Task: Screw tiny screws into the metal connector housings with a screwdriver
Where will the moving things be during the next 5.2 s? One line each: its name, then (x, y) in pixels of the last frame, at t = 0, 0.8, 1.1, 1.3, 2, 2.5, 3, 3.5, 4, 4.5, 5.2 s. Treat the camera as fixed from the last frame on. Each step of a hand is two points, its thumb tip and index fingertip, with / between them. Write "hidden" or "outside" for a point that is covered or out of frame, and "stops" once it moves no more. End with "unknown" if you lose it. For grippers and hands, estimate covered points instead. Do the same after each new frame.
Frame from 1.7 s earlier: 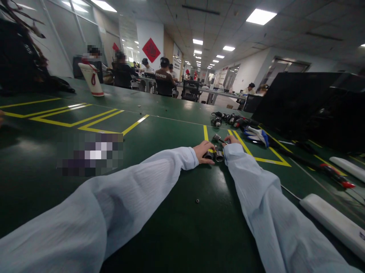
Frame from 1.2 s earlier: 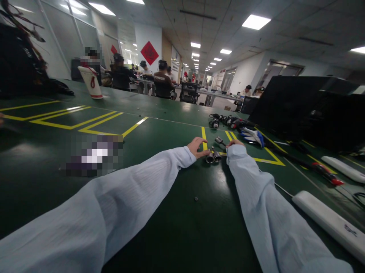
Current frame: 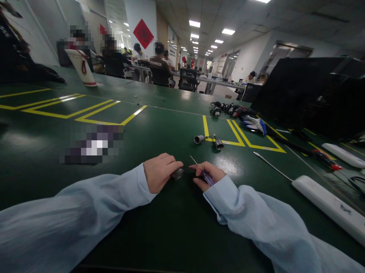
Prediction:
purple-handled screwdriver: (205, 175) (223, 168) (220, 169) (219, 168) (212, 186) (205, 199) (215, 169) (216, 170) (211, 181) (203, 195) (217, 181)
metal connector housing: (177, 173) (174, 162) (174, 160) (172, 161) (178, 168) (177, 171) (176, 168) (177, 167) (178, 168) (176, 170) (172, 166)
tiny screw: (199, 183) (199, 183) (199, 183) (197, 183) (184, 169) hidden hidden hidden hidden hidden hidden
tiny screw: hidden (189, 174) (189, 174) (189, 174) (189, 174) (189, 174) (189, 174) (195, 186) (180, 170) hidden hidden
left hand: (169, 171)/(181, 166) (170, 162)/(178, 153) (175, 169)/(179, 152) (174, 170)/(179, 153) (182, 171)/(184, 158) (180, 171)/(184, 163) (180, 169)/(181, 159) (180, 171)/(181, 159) (180, 173)/(182, 158) (181, 170)/(181, 162) (178, 166)/(178, 159)
right hand: (196, 181)/(198, 177) (213, 159)/(212, 172) (210, 160)/(211, 175) (209, 158)/(209, 171) (198, 182)/(191, 181) (190, 191)/(185, 189) (205, 163)/(202, 173) (204, 165)/(205, 177) (199, 179)/(193, 182) (190, 193)/(184, 191) (203, 176)/(198, 184)

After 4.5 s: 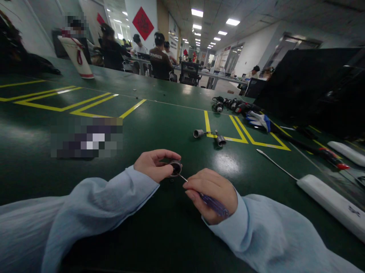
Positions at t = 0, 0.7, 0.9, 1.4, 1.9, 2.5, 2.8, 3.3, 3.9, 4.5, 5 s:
purple-handled screwdriver: (204, 197) (221, 182) (203, 178) (207, 176) (208, 181) (205, 194) (204, 194) (202, 193) (204, 191) (209, 186) (212, 159)
metal connector housing: (175, 168) (171, 164) (170, 160) (171, 160) (176, 165) (176, 169) (175, 168) (152, 113) (156, 108) (162, 128) (171, 149)
tiny screw: (172, 180) (172, 180) (172, 180) (181, 198) (176, 163) hidden hidden hidden hidden hidden hidden
left hand: (181, 168)/(181, 159) (177, 163)/(177, 156) (174, 162)/(174, 152) (173, 165)/(172, 153) (177, 167)/(179, 156) (177, 166)/(182, 160) (176, 165)/(181, 159) (154, 118)/(152, 111) (155, 112)/(159, 107) (161, 133)/(165, 125) (181, 156)/(175, 150)
right hand: (190, 195)/(183, 192) (205, 176)/(199, 185) (192, 175)/(188, 181) (193, 171)/(195, 187) (196, 180)/(188, 180) (190, 189)/(184, 186) (190, 189)/(184, 186) (189, 192)/(184, 191) (192, 189)/(187, 190) (197, 185)/(191, 188) (205, 152)/(197, 157)

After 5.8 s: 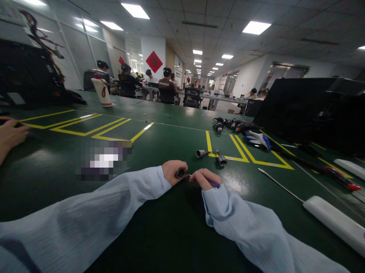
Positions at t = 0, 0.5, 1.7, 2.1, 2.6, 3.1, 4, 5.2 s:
purple-handled screwdriver: (206, 180) (203, 176) (203, 176) (202, 180) (204, 178) (204, 174) (199, 164) (202, 165)
metal connector housing: (180, 173) (177, 170) (179, 172) (180, 173) (179, 172) (179, 167) (183, 160) (186, 161)
left hand: (187, 176)/(183, 175) (185, 173)/(181, 173) (187, 176)/(183, 175) (186, 177)/(183, 175) (185, 175)/(182, 174) (186, 172)/(182, 171) (187, 164)/(186, 162) (189, 165)/(189, 163)
right hand: (195, 173)/(189, 181) (196, 170)/(190, 176) (198, 171)/(194, 176) (192, 175)/(188, 181) (194, 173)/(190, 179) (197, 170)/(192, 174) (194, 163)/(191, 162) (199, 160)/(193, 163)

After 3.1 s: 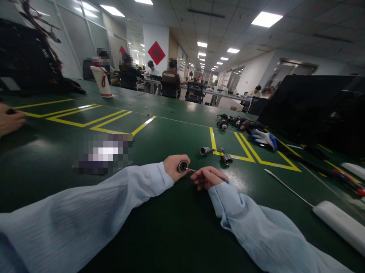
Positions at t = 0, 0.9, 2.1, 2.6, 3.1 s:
purple-handled screwdriver: (211, 175) (205, 164) (207, 164) stops
metal connector housing: (182, 166) (186, 157) (189, 159) stops
left hand: (189, 171)/(185, 170) (190, 163)/(189, 160) (192, 164)/(192, 161) stops
right hand: (203, 171)/(198, 175) (199, 162)/(196, 161) (204, 159)/(198, 161) (204, 162)/(201, 162) (205, 164)/(200, 163)

